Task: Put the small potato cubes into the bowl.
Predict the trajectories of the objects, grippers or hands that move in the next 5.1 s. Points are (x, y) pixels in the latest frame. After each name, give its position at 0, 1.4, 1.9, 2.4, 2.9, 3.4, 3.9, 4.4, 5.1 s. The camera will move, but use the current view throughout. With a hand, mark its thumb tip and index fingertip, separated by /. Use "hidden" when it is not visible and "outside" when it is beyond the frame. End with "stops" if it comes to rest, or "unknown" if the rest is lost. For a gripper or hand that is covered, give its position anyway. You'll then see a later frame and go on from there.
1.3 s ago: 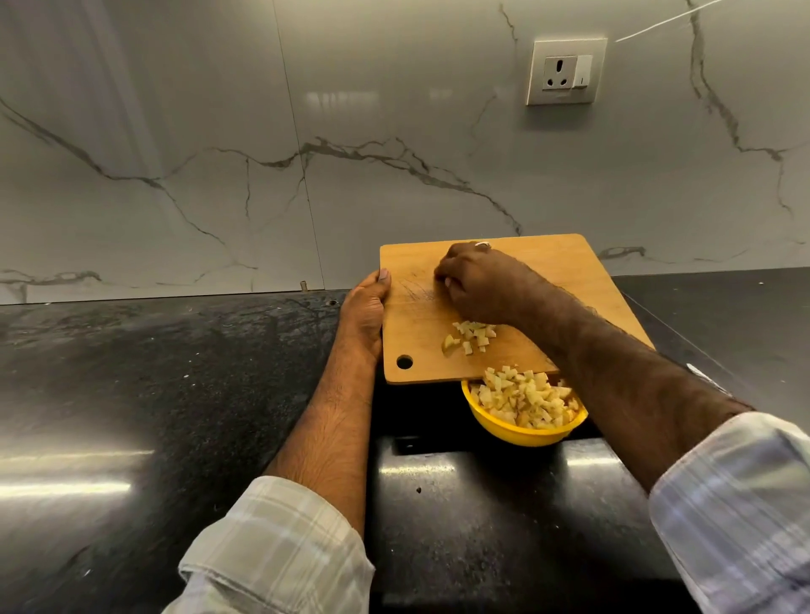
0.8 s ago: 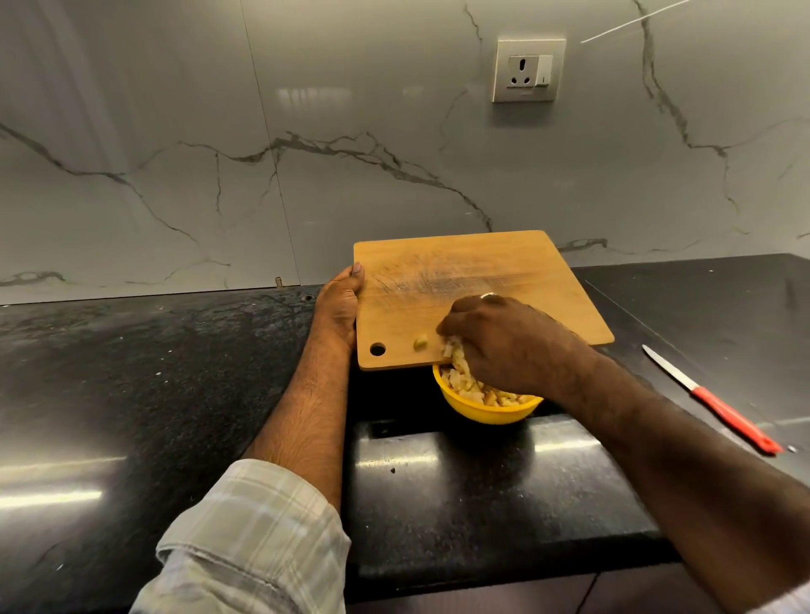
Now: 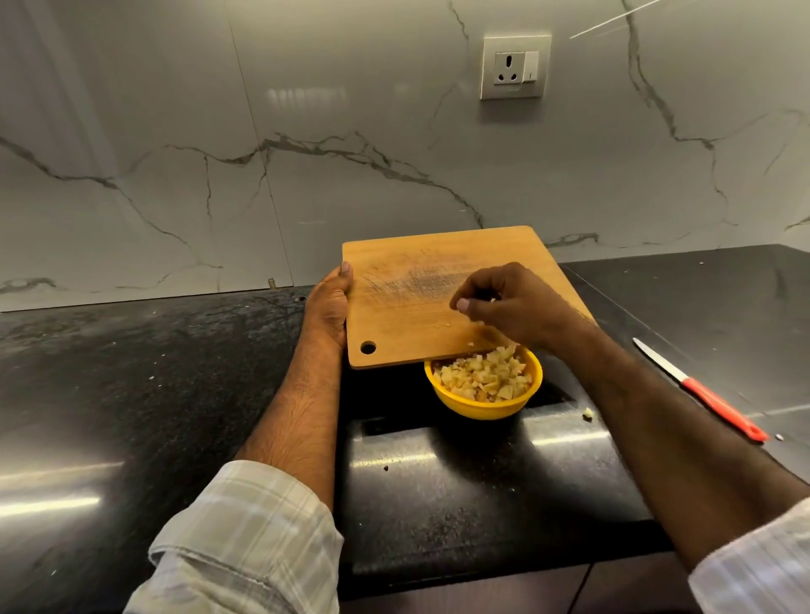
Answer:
wooden cutting board: (453, 295) (449, 302) (416, 302) (383, 302) (363, 315) (393, 348) (405, 349) stops
yellow bowl: (483, 379) (483, 379) (483, 379) (481, 373) (472, 389) (422, 319) (485, 300) (550, 293) (565, 292)
bunch of small potato cubes: (481, 375) (481, 375) (481, 375) (480, 373) (472, 391) (419, 319) (484, 300) (546, 292) (563, 289)
left hand: (349, 269)/(364, 270) (351, 274)/(355, 289) unknown
right hand: (462, 303)/(455, 306) (431, 360)/(443, 333) (494, 341)/(485, 334) (518, 342)/(537, 338) (521, 364)/(517, 373) (472, 309)/(473, 323) (536, 295)/(531, 312) (599, 294)/(594, 306) (585, 378)/(593, 375)

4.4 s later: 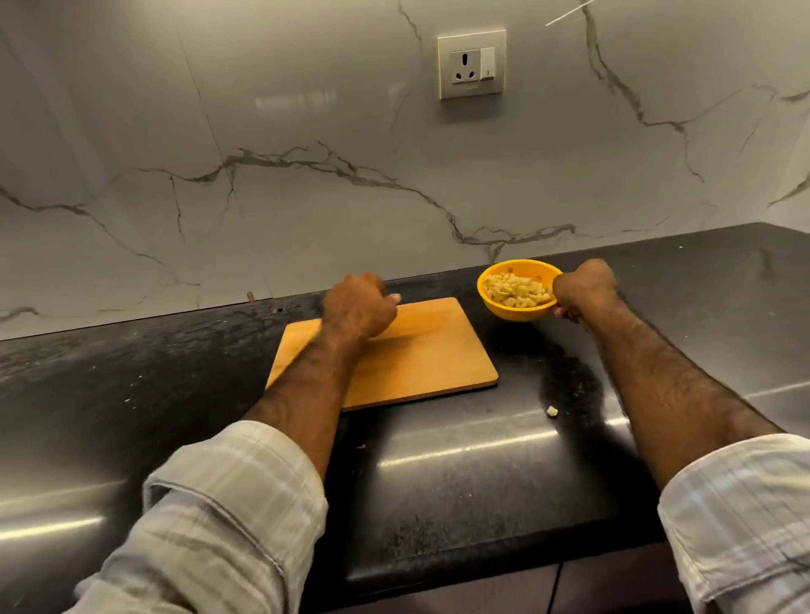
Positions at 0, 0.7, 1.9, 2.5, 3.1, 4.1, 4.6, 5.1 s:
yellow bowl: (520, 290) (536, 288) (536, 288) (529, 275) stops
red-handled knife: (665, 382) (665, 382) (665, 382) (665, 382) (665, 382) (582, 348) (566, 346) (506, 337)
bunch of small potato cubes: (516, 290) (533, 285) (533, 285) (525, 273) (526, 266) stops
left hand: (401, 295)/(382, 300) (492, 316)/(484, 320) (444, 290)/(436, 293) (488, 276)/(489, 281) (509, 291)/(507, 296) (513, 318)/(511, 322) (479, 319)/(476, 324) (380, 323)/(379, 326)
right hand: (567, 289)/(563, 301) (553, 376)/(561, 372) (535, 266)/(549, 268) (563, 270)/(575, 272) (585, 297)/(593, 296) (572, 358)/(604, 333) (556, 358)/(593, 333) (497, 348)/(526, 331)

